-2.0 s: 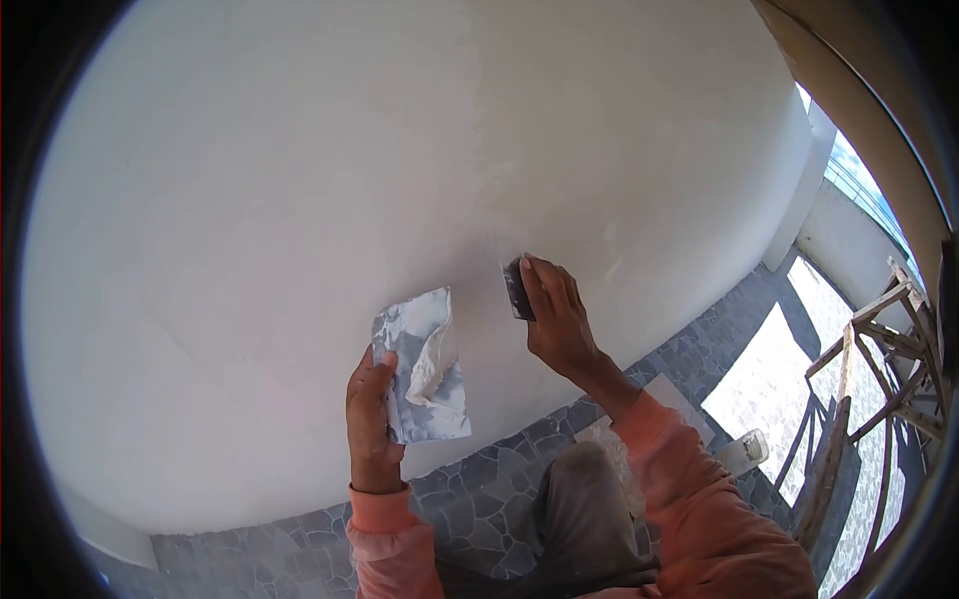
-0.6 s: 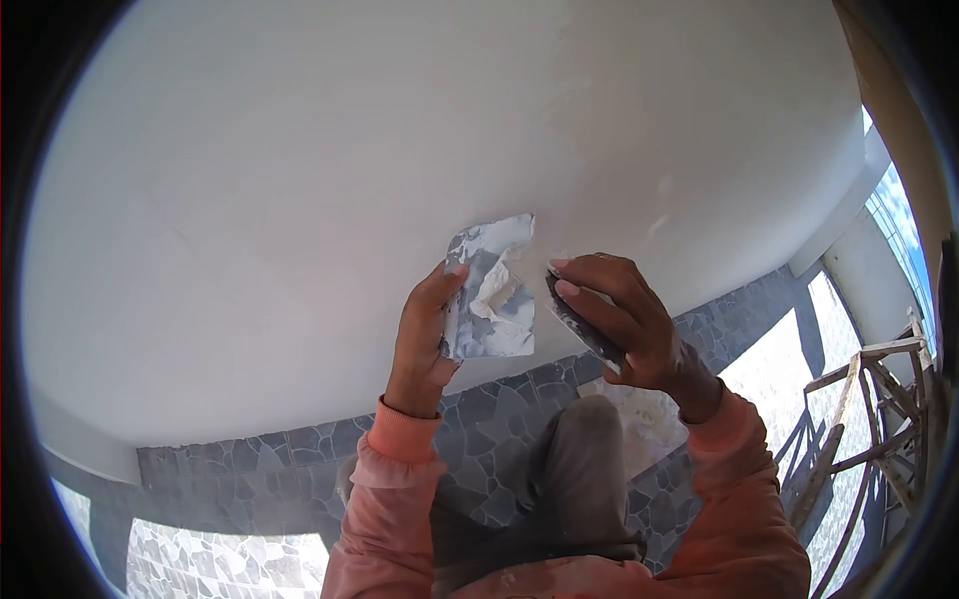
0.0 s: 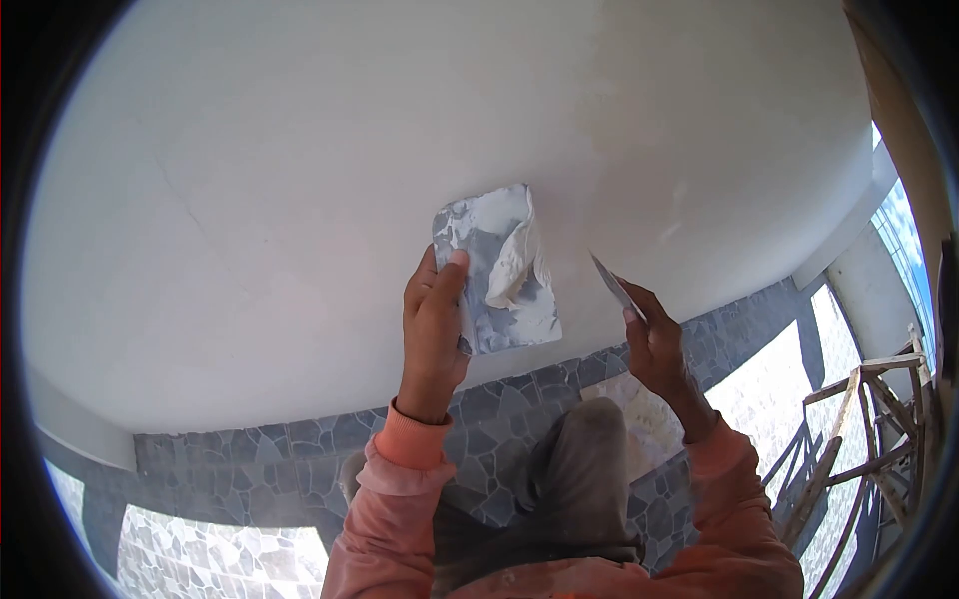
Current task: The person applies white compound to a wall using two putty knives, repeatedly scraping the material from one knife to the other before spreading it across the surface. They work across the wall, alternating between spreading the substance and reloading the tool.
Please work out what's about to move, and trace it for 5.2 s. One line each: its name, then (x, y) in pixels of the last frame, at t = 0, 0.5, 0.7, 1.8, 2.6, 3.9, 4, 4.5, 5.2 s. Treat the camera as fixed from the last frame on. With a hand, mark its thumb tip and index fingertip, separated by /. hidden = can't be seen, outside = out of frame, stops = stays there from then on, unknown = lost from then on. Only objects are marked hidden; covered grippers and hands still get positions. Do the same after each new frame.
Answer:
compound-smeared putty knife with rounded corners: (498, 270) (531, 259) (551, 272) (566, 264) (595, 286) (562, 321) (548, 315) (552, 312) (534, 297)
dark rectangular putty knife: (617, 289) (591, 351) (593, 344) (619, 306) (633, 303) (652, 306) (605, 311) (629, 321) (615, 321)
left hand: (459, 255)/(473, 232) (509, 298)/(495, 260) (529, 308)/(524, 280) (558, 305)/(558, 291) (559, 346)/(598, 280) (540, 294)/(565, 289) (536, 292)/(564, 283) (529, 290)/(549, 280) (517, 279)/(529, 270)
right hand: (627, 314)/(616, 288) (607, 364)/(595, 356) (603, 352)/(594, 342) (634, 300)/(625, 310) (653, 295)/(640, 296) (645, 328)/(657, 277) (605, 353)/(606, 307) (643, 345)/(619, 316) (622, 349)/(601, 334)

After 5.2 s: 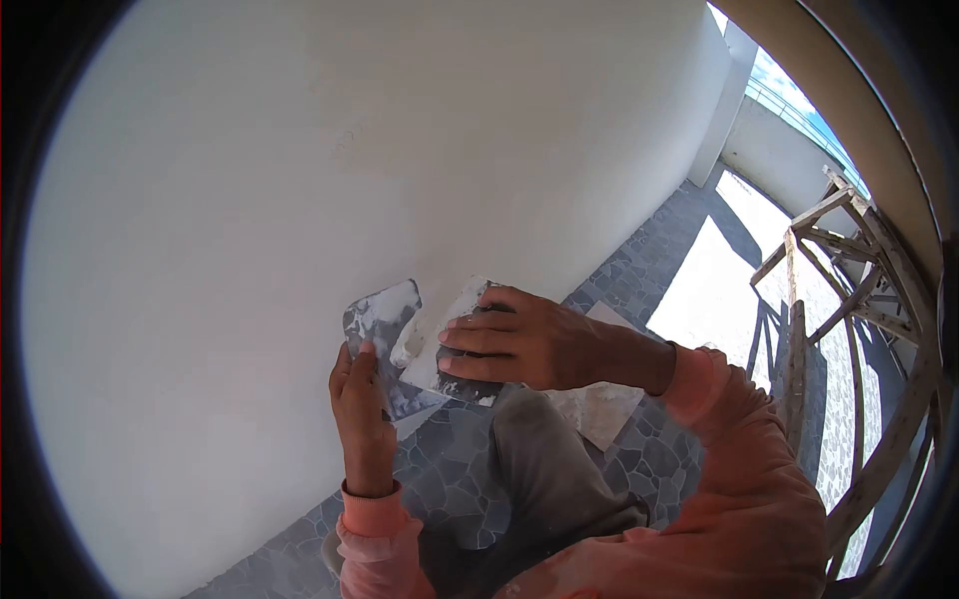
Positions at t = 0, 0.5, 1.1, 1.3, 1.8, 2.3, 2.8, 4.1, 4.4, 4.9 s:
dark rectangular putty knife: (462, 343) (481, 351) (522, 87) (490, 20) outside (444, 17) (443, 157) (419, 199) (384, 147) (441, 124)
right hand: (483, 363)/(450, 363) (517, 337)/(472, 344) (536, 97)/(527, 85) (517, 39)/(495, 19) outside (482, 35)/outside (475, 165)/(434, 140) (441, 201)/(402, 178) (391, 163)/(364, 131) (451, 171)/(440, 112)

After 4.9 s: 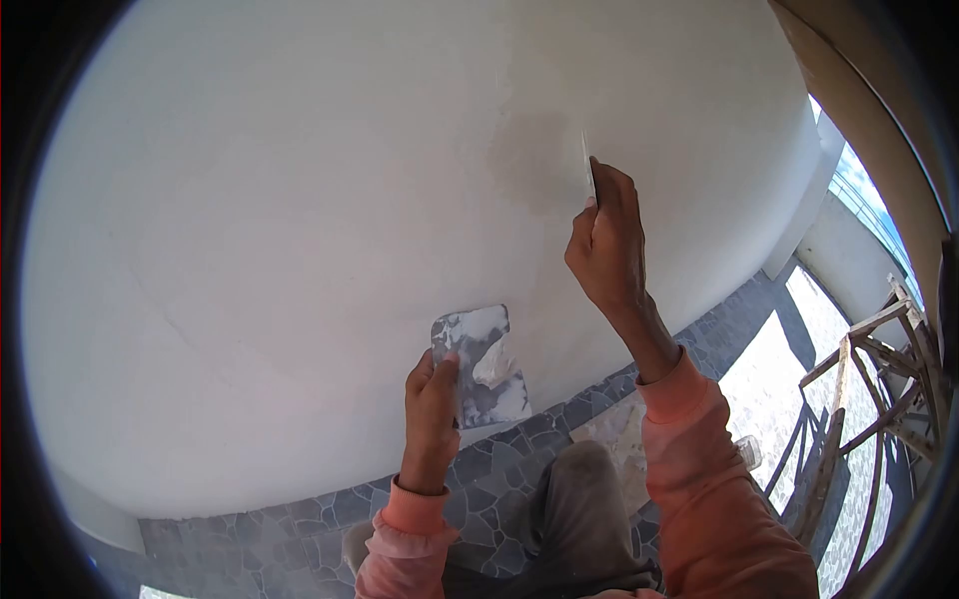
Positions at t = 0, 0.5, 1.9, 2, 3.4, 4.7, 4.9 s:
dark rectangular putty knife: (590, 172) (571, 173) (547, 231) (543, 242) (594, 191) (566, 268) (613, 208)
right hand: (588, 219)/(593, 161) (594, 203)/(574, 154) (556, 238)/(542, 202) (561, 254)/(546, 215) (608, 221)/(592, 170) (576, 280)/(573, 241) (607, 241)/(617, 192)

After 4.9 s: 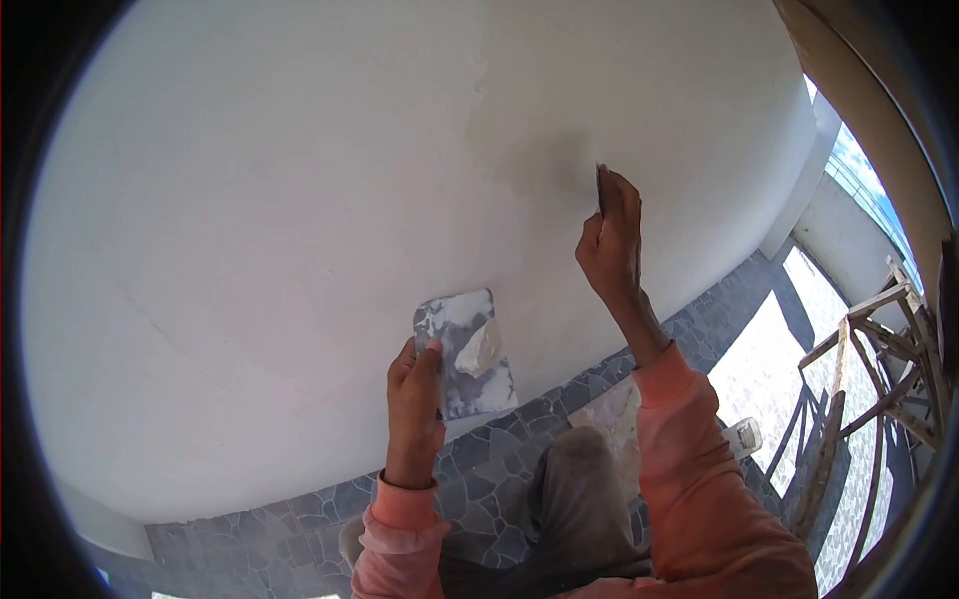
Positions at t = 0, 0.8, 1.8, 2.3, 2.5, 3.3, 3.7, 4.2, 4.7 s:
dark rectangular putty knife: (602, 186) (534, 259) (575, 196) (585, 223) (583, 192) (523, 239) (559, 169) (627, 130) (525, 224)
right hand: (597, 221)/(606, 169) (540, 270)/(535, 241) (575, 221)/(575, 174) (588, 245)/(582, 197) (582, 222)/(587, 173) (551, 252)/(520, 218) (572, 192)/(563, 143) (625, 165)/(624, 115) (557, 233)/(526, 205)

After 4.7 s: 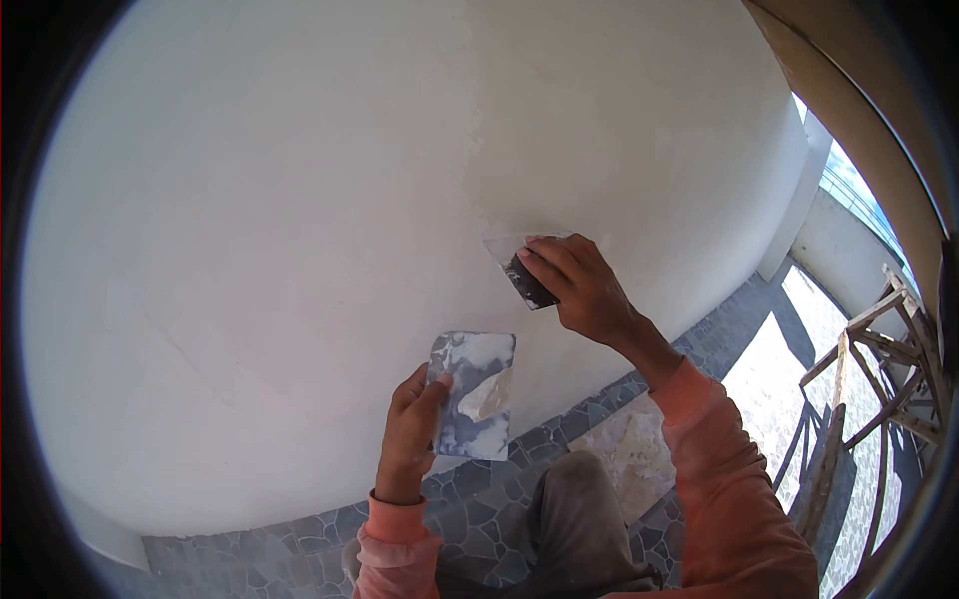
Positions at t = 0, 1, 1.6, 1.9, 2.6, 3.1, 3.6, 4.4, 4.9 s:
dark rectangular putty knife: (527, 268) (537, 382) (542, 378) (546, 370) (629, 124) (590, 156) (622, 147) (608, 152) (570, 158)
right hand: (556, 275)/(528, 250) (553, 388)/(522, 378) (571, 387)/(534, 390) (572, 390)/(538, 394) (649, 160)/(636, 120) (602, 184)/(590, 136) (628, 180)/(621, 128) (624, 183)/(606, 137) (589, 177)/(570, 137)

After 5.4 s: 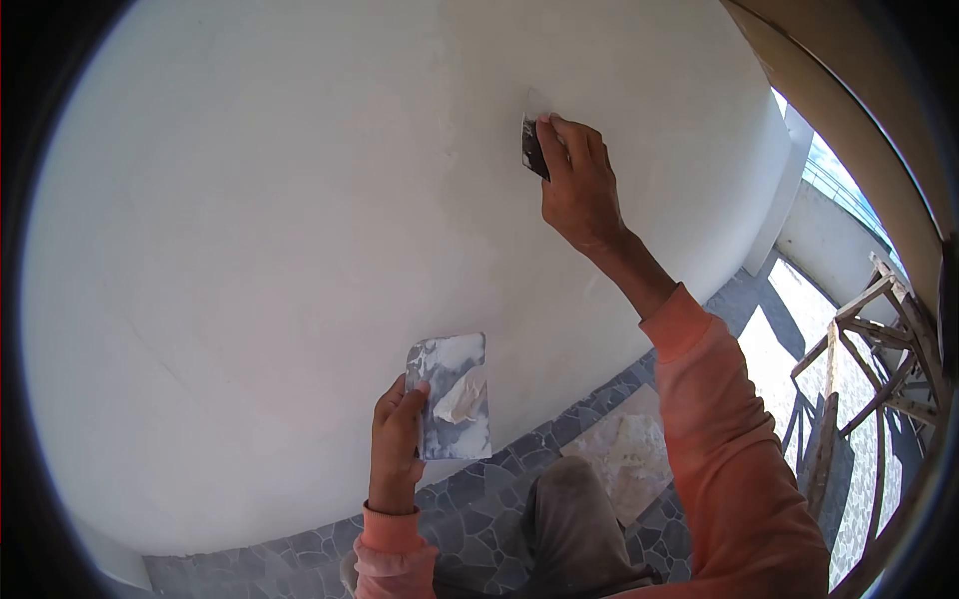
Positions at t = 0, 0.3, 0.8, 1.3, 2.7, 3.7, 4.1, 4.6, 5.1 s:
dark rectangular putty knife: (538, 138) (585, 109) (502, 134) (548, 63) (536, 105) (581, 79) (605, 85) (526, 141) (548, 54)
right hand: (553, 163)/(543, 120) (598, 141)/(581, 91) (524, 156)/(501, 115) (565, 99)/(555, 54) (563, 131)/(538, 90) (590, 113)/(589, 68) (612, 118)/(601, 70) (558, 158)/(527, 121) (565, 88)/(558, 39)

